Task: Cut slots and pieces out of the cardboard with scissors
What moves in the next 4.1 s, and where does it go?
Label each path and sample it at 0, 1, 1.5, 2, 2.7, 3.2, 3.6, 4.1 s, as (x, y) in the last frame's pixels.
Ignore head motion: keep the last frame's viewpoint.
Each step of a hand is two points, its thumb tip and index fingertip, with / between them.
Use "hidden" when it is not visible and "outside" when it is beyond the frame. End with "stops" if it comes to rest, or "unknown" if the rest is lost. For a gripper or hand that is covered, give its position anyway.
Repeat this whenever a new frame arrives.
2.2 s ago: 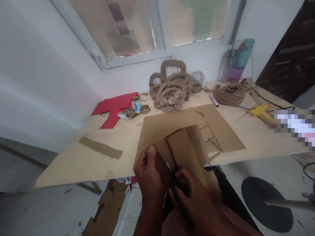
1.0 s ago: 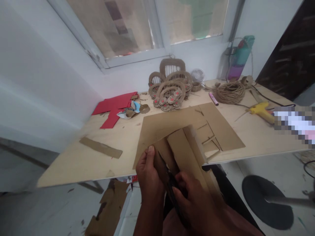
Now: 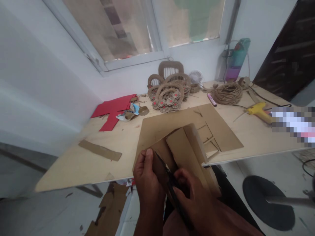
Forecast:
black scissors: (171, 179) (170, 182) (171, 180) (172, 177) (169, 177) (169, 176) (169, 176) (168, 173)
right hand: (174, 190)/(172, 184) (170, 192)/(170, 191) unknown

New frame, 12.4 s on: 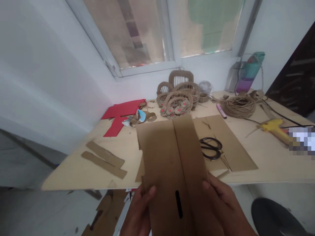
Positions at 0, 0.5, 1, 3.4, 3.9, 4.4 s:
slotted cardboard piece: (170, 177) (172, 189) (173, 193) outside outside outside
left hand: (154, 185)/(156, 174) (163, 180)/(160, 172) (162, 189)/(161, 180) outside unknown
right hand: (202, 180)/(191, 167) (208, 188)/(193, 182) (206, 196)/(193, 191) outside outside outside/(197, 214)

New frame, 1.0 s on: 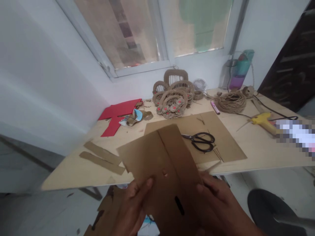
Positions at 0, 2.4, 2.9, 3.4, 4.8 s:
slotted cardboard piece: (166, 182) outside outside (164, 231) outside
left hand: (156, 179)/(156, 172) outside/(156, 233) unknown
right hand: (196, 183)/(186, 179) (194, 229)/(192, 227) (208, 235)/outside (195, 221)/(187, 197) (186, 201)/(186, 198)

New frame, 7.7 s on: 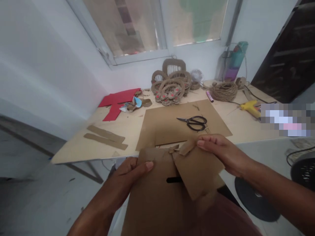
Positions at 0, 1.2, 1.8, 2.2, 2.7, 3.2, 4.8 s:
slotted cardboard piece: (158, 190) (161, 163) (156, 167) (143, 160) (144, 156) (151, 160) (118, 146)
long torn cardboard panel: (198, 170) (178, 142) (200, 147) (166, 144) (164, 138) (188, 145) (220, 127)
left hand: (156, 165)/(153, 177) (181, 178)/(177, 170) (157, 174)/(160, 175) (156, 166)/(158, 166) (172, 174)/(167, 170) (165, 181)/(156, 172) (139, 167)/(137, 162)
right hand: (196, 142)/(193, 152) (177, 155)/(173, 148) (195, 146)/(190, 146) (181, 169)/(181, 145) (180, 161)/(174, 151) (188, 158)/(181, 163) (223, 138)/(215, 138)

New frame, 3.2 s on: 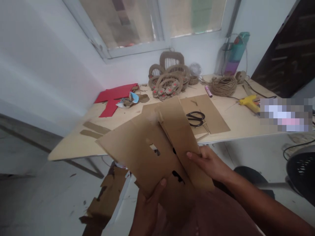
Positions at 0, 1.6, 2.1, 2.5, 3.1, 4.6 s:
black scissors: (195, 119) (195, 119) (195, 119) (195, 119) (188, 117) (154, 172)
slotted cardboard piece: (148, 156) (114, 142) (151, 122) stops
long torn cardboard panel: (185, 141) (218, 122) (176, 112) (140, 144) (125, 146) (98, 149)
left hand: (162, 176)/(153, 167) (135, 163)/(133, 158) (149, 148)/(136, 140) (149, 158)/(148, 157) (127, 150)/(127, 147) (100, 153)/(105, 153)
right hand: (185, 153)/(178, 158) (221, 134)/(213, 134) (190, 142)/(183, 132) (176, 148)/(170, 137) (190, 117)/(187, 113) (163, 183)/(144, 158)

